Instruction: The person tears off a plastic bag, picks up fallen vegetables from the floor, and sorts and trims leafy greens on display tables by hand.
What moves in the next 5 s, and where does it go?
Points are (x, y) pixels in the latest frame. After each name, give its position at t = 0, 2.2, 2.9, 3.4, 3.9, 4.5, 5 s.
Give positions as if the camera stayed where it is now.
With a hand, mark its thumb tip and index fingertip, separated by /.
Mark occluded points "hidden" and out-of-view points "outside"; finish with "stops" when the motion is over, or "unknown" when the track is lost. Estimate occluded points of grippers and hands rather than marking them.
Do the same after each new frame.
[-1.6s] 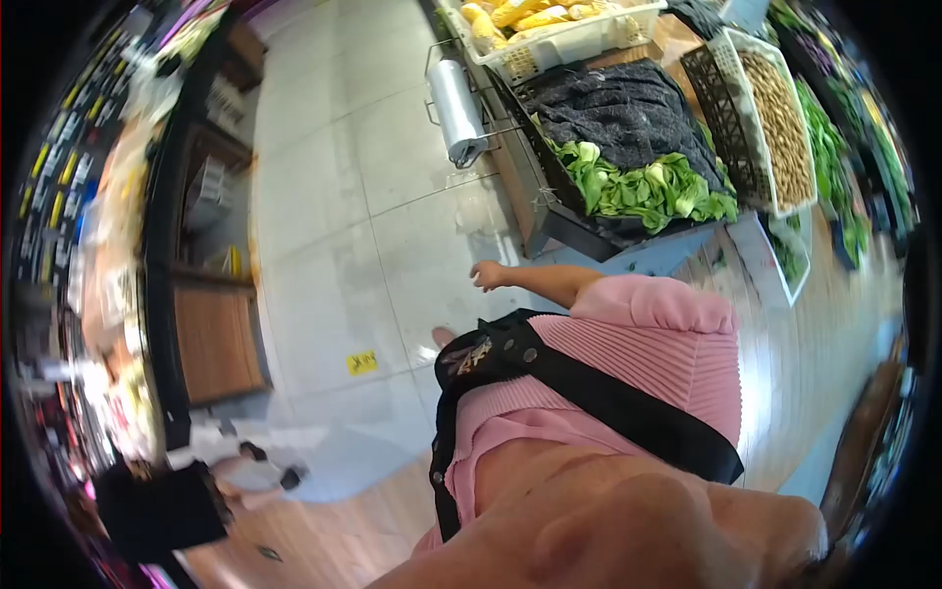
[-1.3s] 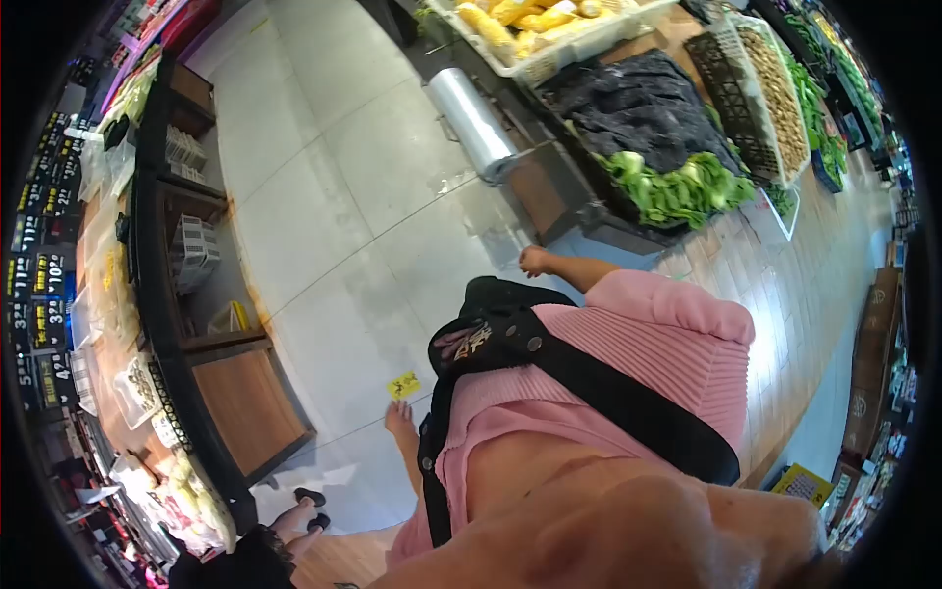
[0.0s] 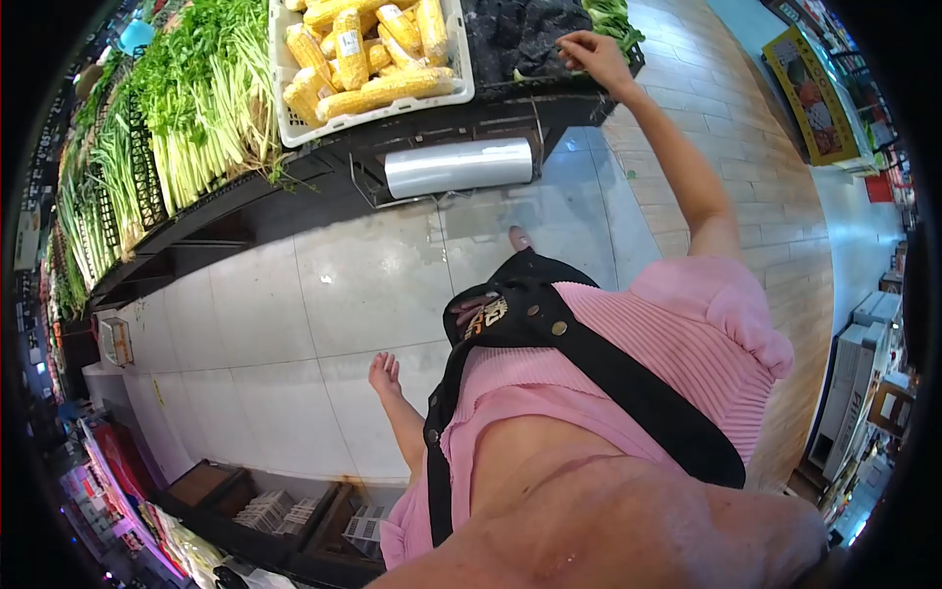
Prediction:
dark cloth rag: hidden hidden hidden (257, 294) (269, 292) (199, 330) (175, 355)

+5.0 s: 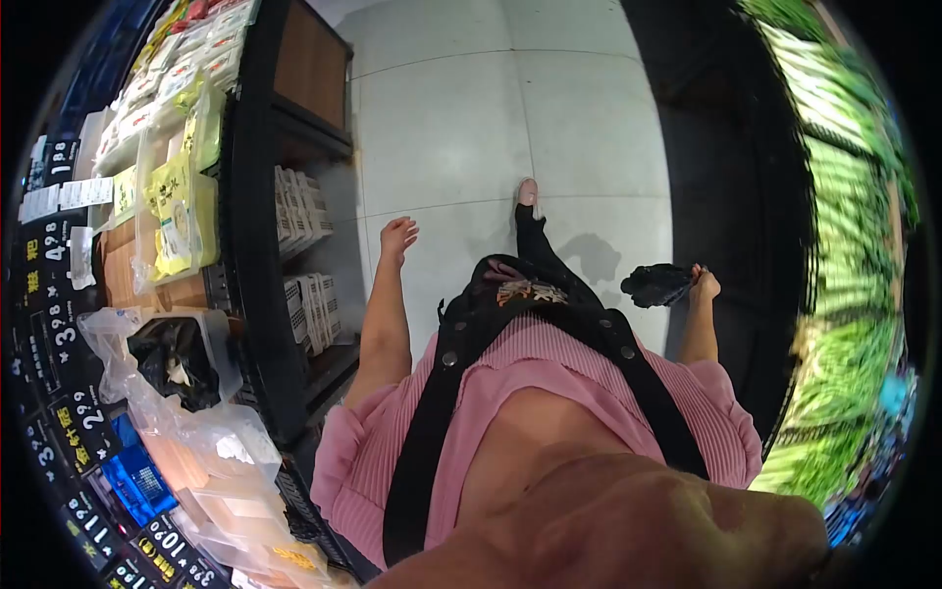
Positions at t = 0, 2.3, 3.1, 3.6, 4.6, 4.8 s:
dark cloth rag: (656, 284) outside outside (232, 12) hidden hidden
left hand: (410, 219)/(410, 217) outside outside outside outside outside
right hand: (705, 268)/(701, 266) outside outside (234, 4)/(234, 7) (228, 12)/(228, 12) (217, 28)/(217, 26)

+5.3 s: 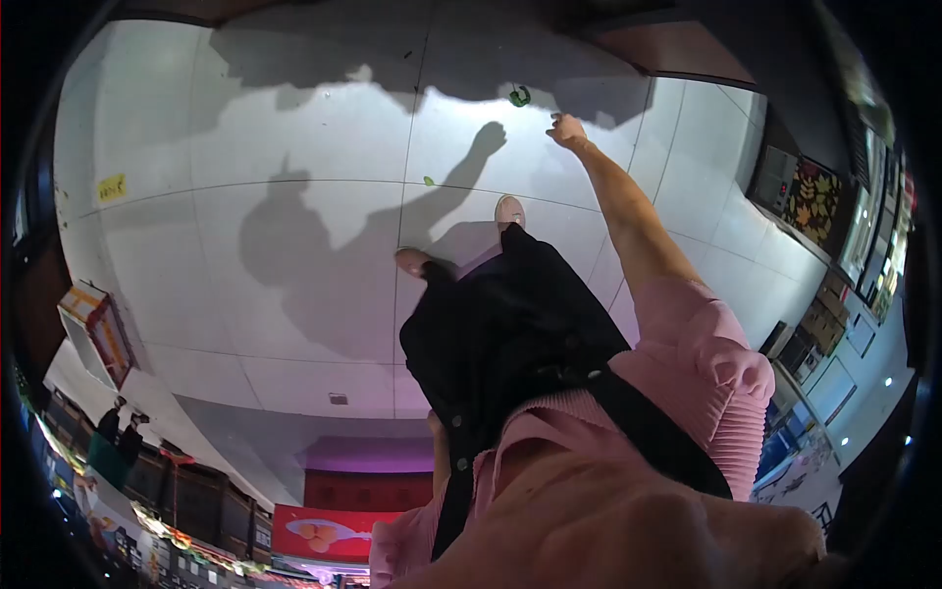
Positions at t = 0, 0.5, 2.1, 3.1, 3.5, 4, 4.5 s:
curled green chili pepper: (520, 96) (514, 101) (166, 317) (130, 402) (108, 453) (85, 442) (70, 432)
left hand: (438, 403)/(435, 400) (469, 387)/(463, 389) (291, 474)/(292, 468) (195, 493)/(197, 489) (183, 478)/(184, 474) (140, 483)/(141, 480) (120, 461)/(122, 457)
right hand: (544, 132)/(548, 117) (499, 127)/(505, 114) (166, 327)/(170, 325) (131, 406)/(131, 405) (110, 456)/(108, 452) (109, 424)/(108, 421) (71, 436)/(70, 433)

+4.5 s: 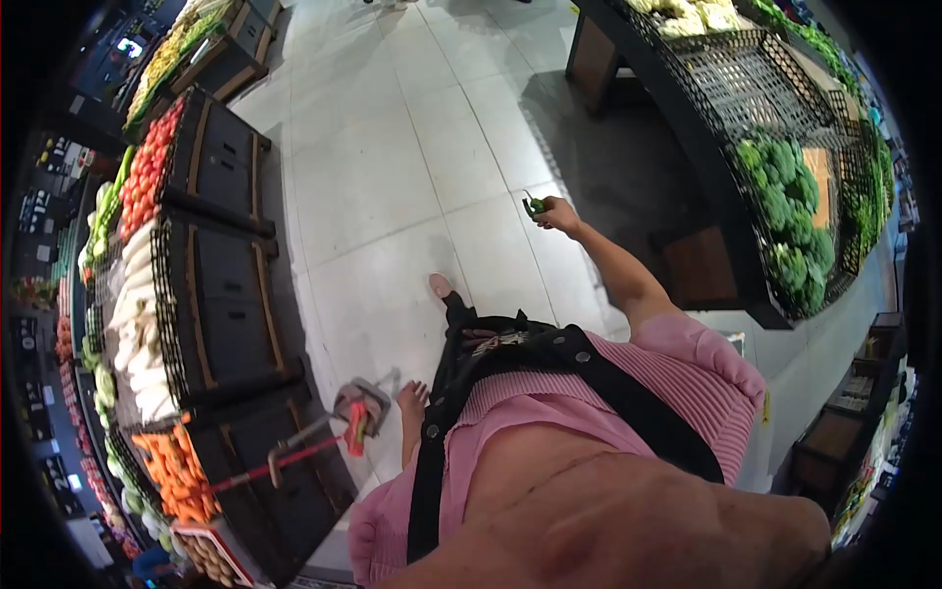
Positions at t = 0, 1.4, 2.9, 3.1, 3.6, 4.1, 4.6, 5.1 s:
curled green chili pepper: (534, 206) outside hidden hidden hidden hidden hidden hidden
long green chili pepper: hidden (647, 44) (647, 44) (647, 44) (647, 44) (647, 44) (647, 44) (650, 22)
left hand: (410, 379)/(412, 377) (335, 51)/(337, 55) outside outside outside outside outside outside
right hand: (538, 220)/(539, 213) outside (433, 19)/(430, 18) outside outside (612, 0)/(612, 3) (647, 25)/(648, 29) (644, 18)/(643, 20)

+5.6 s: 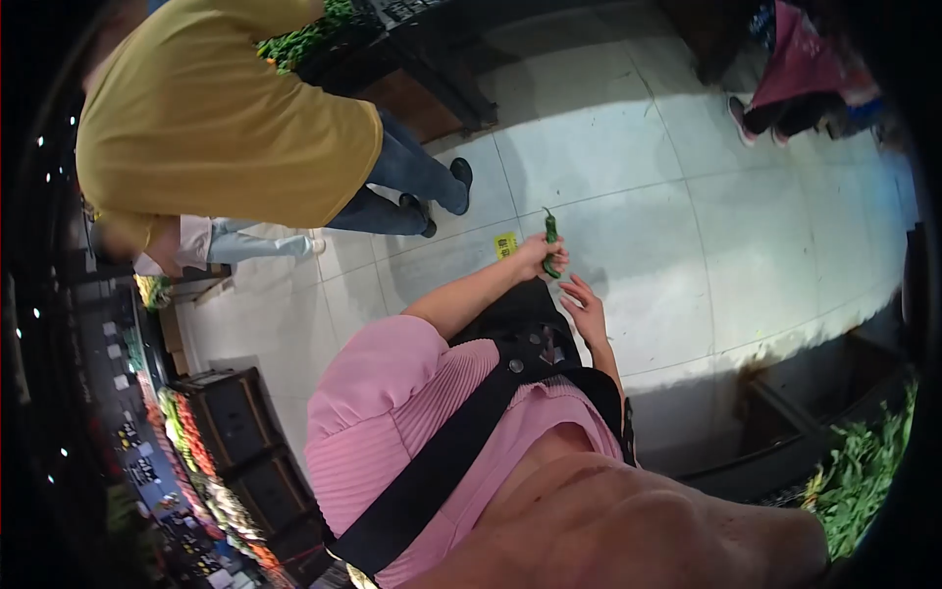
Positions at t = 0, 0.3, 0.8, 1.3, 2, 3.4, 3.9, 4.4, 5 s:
long green chili pepper: (551, 243) (510, 125) hidden hidden hidden hidden hidden hidden hidden
bunch of broad-leaf greens: hidden hidden hidden hidden hidden (847, 502) (847, 502) (847, 502) (851, 483)
left hand: (558, 241)/(560, 238) (519, 120)/(520, 121) outside (712, 114)/(710, 115) (774, 169)/(767, 175) unknown
right hand: (565, 295)/(565, 285) (621, 302)/(620, 299) (652, 289)/(652, 286) (684, 356)/(682, 355) (831, 337)/(829, 337) unknown

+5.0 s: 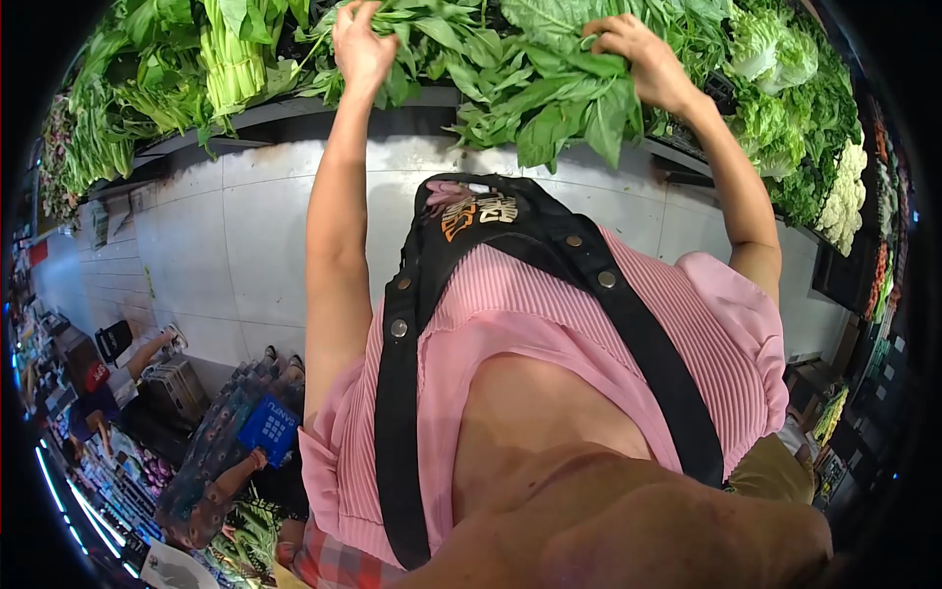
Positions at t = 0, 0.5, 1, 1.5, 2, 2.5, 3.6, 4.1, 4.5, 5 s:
bunch of broad-leaf greens: (571, 85) (606, 27) (499, 41) (513, 70) hidden hidden outside stops
bunch of narrow-leaf greens: (405, 41) (304, 69) (354, 38) (374, 43) (374, 43) (374, 43) (374, 43) (374, 43) (374, 43) hidden
left hand: (388, 26)/(368, 2) (238, 49)/(245, 39) (358, 37)/outside (399, 56)/outside unknown

